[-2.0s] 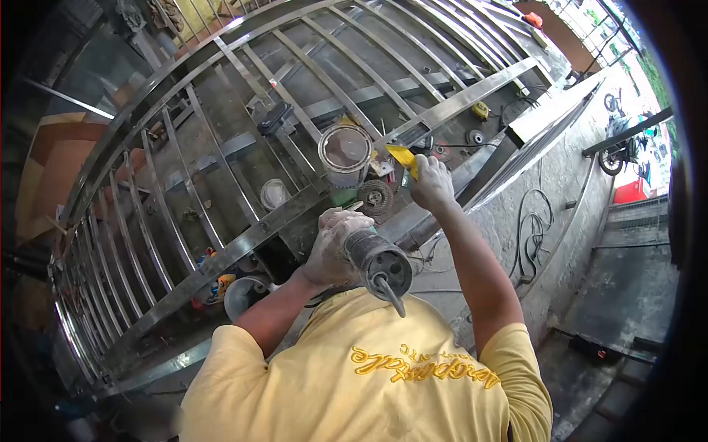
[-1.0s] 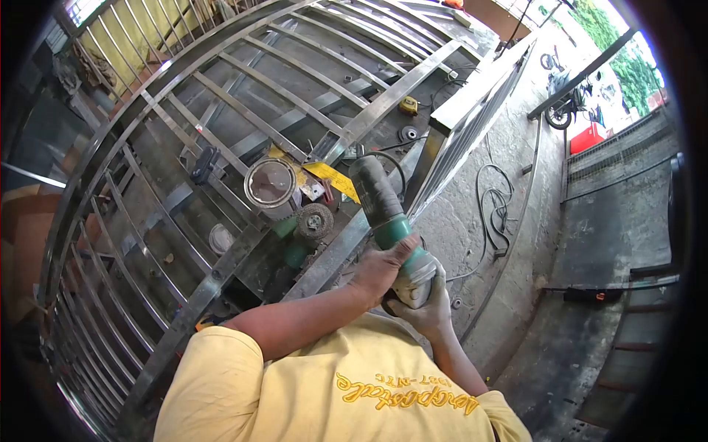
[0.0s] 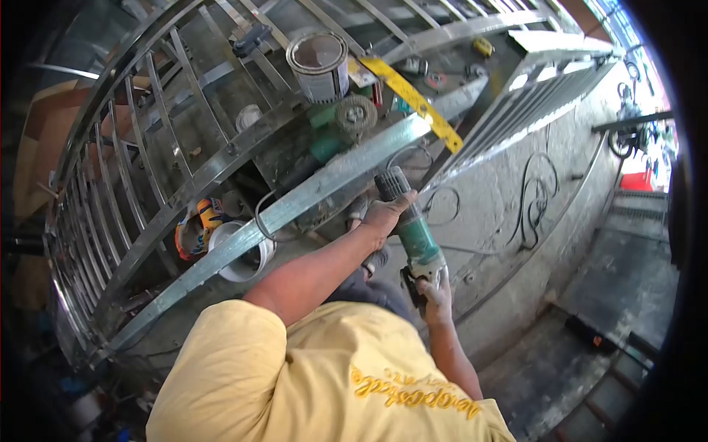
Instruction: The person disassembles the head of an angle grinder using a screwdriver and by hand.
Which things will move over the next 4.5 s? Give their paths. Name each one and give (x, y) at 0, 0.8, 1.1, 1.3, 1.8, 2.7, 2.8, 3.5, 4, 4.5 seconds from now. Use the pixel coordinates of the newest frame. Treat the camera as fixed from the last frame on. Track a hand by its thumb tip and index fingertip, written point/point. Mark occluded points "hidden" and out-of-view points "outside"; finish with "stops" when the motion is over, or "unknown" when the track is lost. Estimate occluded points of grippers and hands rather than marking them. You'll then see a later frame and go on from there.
green and black angle grinder: (414, 234) (461, 262) (533, 312) (531, 387) (520, 283) (300, 198) (307, 190) (291, 159) (272, 168) (273, 177)
left hand: (414, 193)/(409, 203) (465, 191)/(476, 194) (626, 220)/(620, 169) unknown
right hand: (422, 284)/(428, 252) (460, 327)/(446, 280) (494, 382)/(500, 293) (460, 409)/(513, 321) (425, 315)/(510, 306) (371, 137)/(372, 133) (362, 128)/(361, 122) (359, 137)/(359, 126) (357, 137)/(355, 117) (355, 137)/(353, 124)

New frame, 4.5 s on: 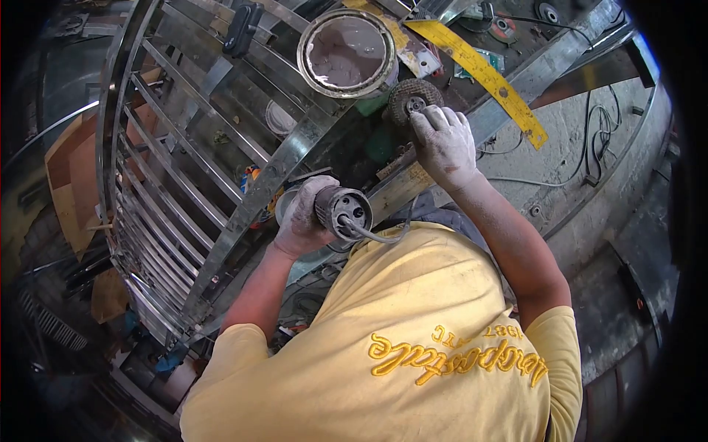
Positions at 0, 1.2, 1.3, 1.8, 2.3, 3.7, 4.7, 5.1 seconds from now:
green and black angle grinder: (332, 210) (341, 210) (341, 211) (342, 212) (342, 214) (339, 208) (376, 191) (396, 215)
red-handled screwdriver: hidden hidden hidden hidden hidden (441, 56) (520, 141) (511, 297)
left hand: (347, 223)/(333, 183) (350, 224)/(345, 185) (350, 224)/(344, 185) (349, 223)/(345, 188) (348, 225)/(343, 190) (344, 230)/(340, 188) (385, 211)/(377, 170) (400, 233)/(415, 203)
right hand: (419, 136)/(414, 121) (370, 210)/(380, 201) (368, 206)/(383, 190) (367, 209)/(378, 197) (366, 219)/(368, 198) (455, 71)/(467, 64) (531, 163)/(531, 145) (516, 316)/(525, 290)

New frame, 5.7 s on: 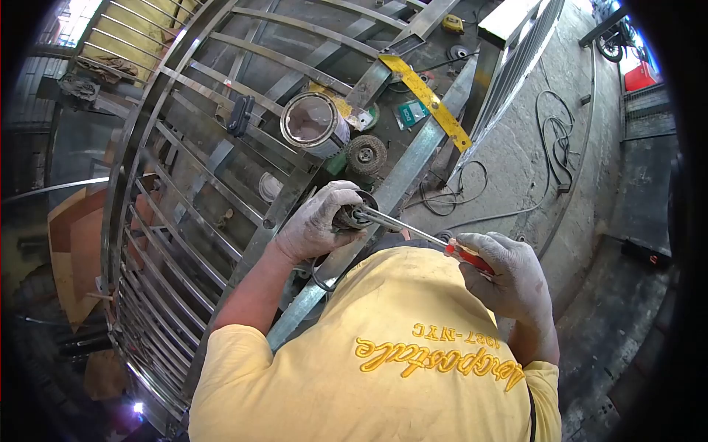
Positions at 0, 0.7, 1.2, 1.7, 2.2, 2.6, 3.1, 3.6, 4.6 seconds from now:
red-handled screwdriver: (445, 245) (435, 248) (423, 239) (420, 227) (408, 206) (396, 207) (392, 204) (388, 201) (377, 183)
left hand: (361, 235)/(359, 202) (360, 235)/(359, 203) (366, 233)/(364, 201) (366, 233)/(363, 198) (364, 232)/(362, 191) (362, 229)/(350, 179) (362, 226)/(350, 179) (363, 226)/(350, 178) (358, 232)/(342, 186)
right hand: (466, 271)/(462, 240) (456, 274)/(452, 242) (471, 283)/(452, 249) (476, 253)/(453, 229) (454, 226)/(452, 201) (439, 225)/(445, 208) (435, 220)/(442, 205) (450, 220)/(440, 195) (425, 180)/(430, 158)

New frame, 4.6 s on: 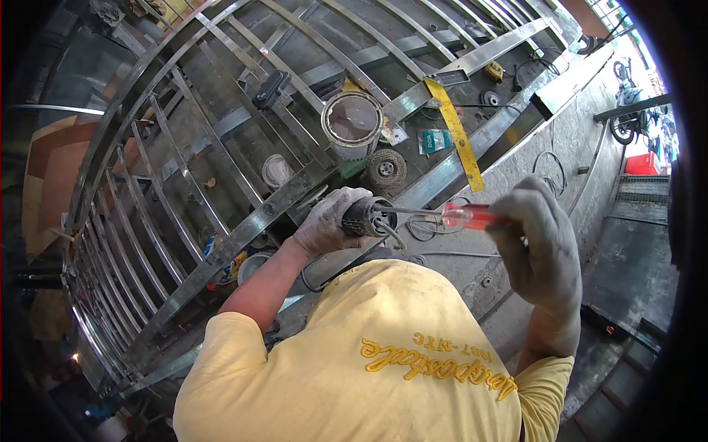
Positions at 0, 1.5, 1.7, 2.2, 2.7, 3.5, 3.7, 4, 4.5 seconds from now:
green and black angle grinder: (356, 217) (352, 221) (351, 218) (378, 230) (382, 223) stops
red-handled screwdriver: (447, 214) (438, 218) (443, 210) (479, 233) (478, 223) (473, 210) (483, 209) (476, 209) (481, 203)
left hand: (368, 243)/(368, 195) (366, 245)/(361, 199) (367, 241)/(361, 195) (382, 254)/(396, 219) (377, 247)/(395, 214) stops
right hand: (489, 224)/(501, 208) (478, 242)/(490, 217) (484, 212)/(491, 201) (511, 231)/(510, 232) (506, 220)/(504, 224) (500, 195)/(496, 196) (516, 198)/(504, 199) (503, 194)/(501, 190) (509, 193)/(503, 187)

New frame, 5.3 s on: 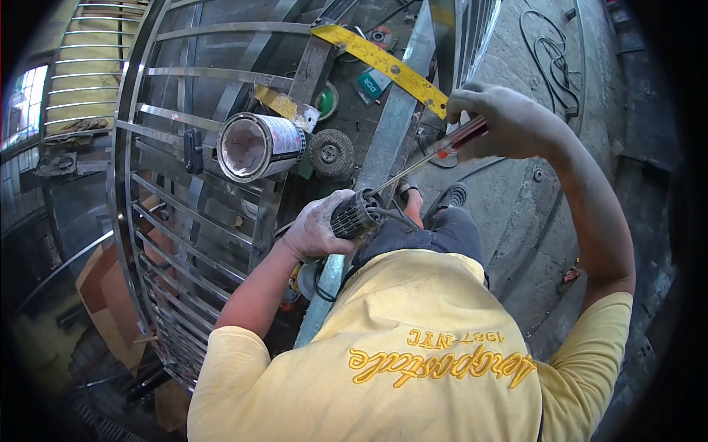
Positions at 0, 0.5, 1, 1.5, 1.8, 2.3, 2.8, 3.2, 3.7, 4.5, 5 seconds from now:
green and black angle grinder: (345, 218) (344, 220) (342, 222) (342, 222) (344, 225) (340, 225) (341, 222) (342, 222) (335, 229) (334, 211) (346, 229)
red-handled screwdriver: (435, 152) (430, 154) (427, 156) (419, 152) (426, 159) (423, 174) (416, 168) (410, 167) (409, 160) (441, 108) (469, 175)
left hand: (353, 246)/(356, 198) (355, 244)/(353, 201) (351, 246)/(348, 202) (351, 248)/(349, 202) (352, 250)/(349, 204) (353, 255)/(349, 212) (352, 253)/(344, 207) (354, 250)/(345, 200) (347, 248)/(340, 219) (346, 236)/(328, 191) (368, 231)/(336, 213)
right hand: (453, 143)/(461, 125) (448, 154)/(446, 129) (445, 152)/(445, 134) (438, 149)/(443, 118) (440, 168)/(464, 154) (435, 185)/(450, 165) (423, 174)/(442, 151) (427, 162)/(419, 146) (420, 170)/(443, 160) (456, 125)/(471, 121) (464, 190)/(470, 192)

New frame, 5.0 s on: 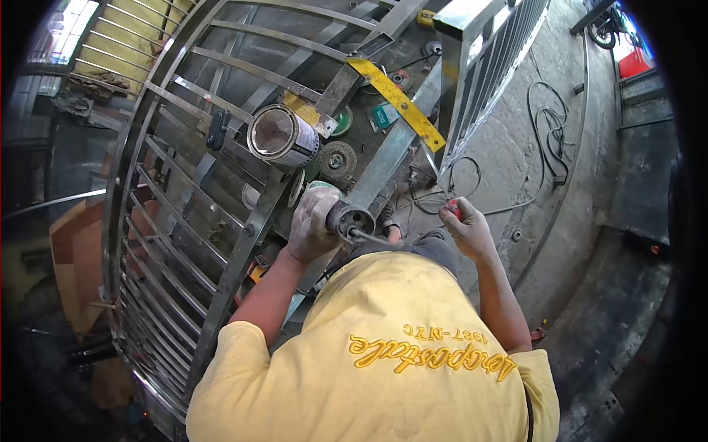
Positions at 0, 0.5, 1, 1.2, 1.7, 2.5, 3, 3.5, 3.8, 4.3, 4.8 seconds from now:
green and black angle grinder: (340, 218) (351, 204) (360, 169) (360, 169) (360, 169) (360, 169) (360, 169) (387, 156) (383, 180) (377, 193) (373, 200)
red-handled screwdriver: (448, 199) (410, 222) (418, 234) (429, 229) (439, 217) (461, 192) (451, 159) (424, 136) (409, 147) (408, 177) (406, 183)
left hand: (357, 225)/(337, 196) (347, 196)/(345, 178) (369, 138)/(365, 136) (361, 145)/(358, 139) (362, 140)/(359, 134) (375, 84)/(368, 84) (443, 182)/(440, 171) (393, 180)/(382, 149) (381, 211)/(381, 146) (382, 220)/(389, 171) (375, 226)/(384, 182)
right hand: (442, 210)/(447, 214) (412, 239)/(417, 233) (417, 253)/(420, 244) (428, 249)/(430, 242) (435, 233)/(440, 229) (460, 207)/(470, 210) (443, 174)/(449, 175) (417, 156)/(417, 153) (412, 166)/(402, 152) (408, 193)/(404, 183) (404, 200)/(404, 194)

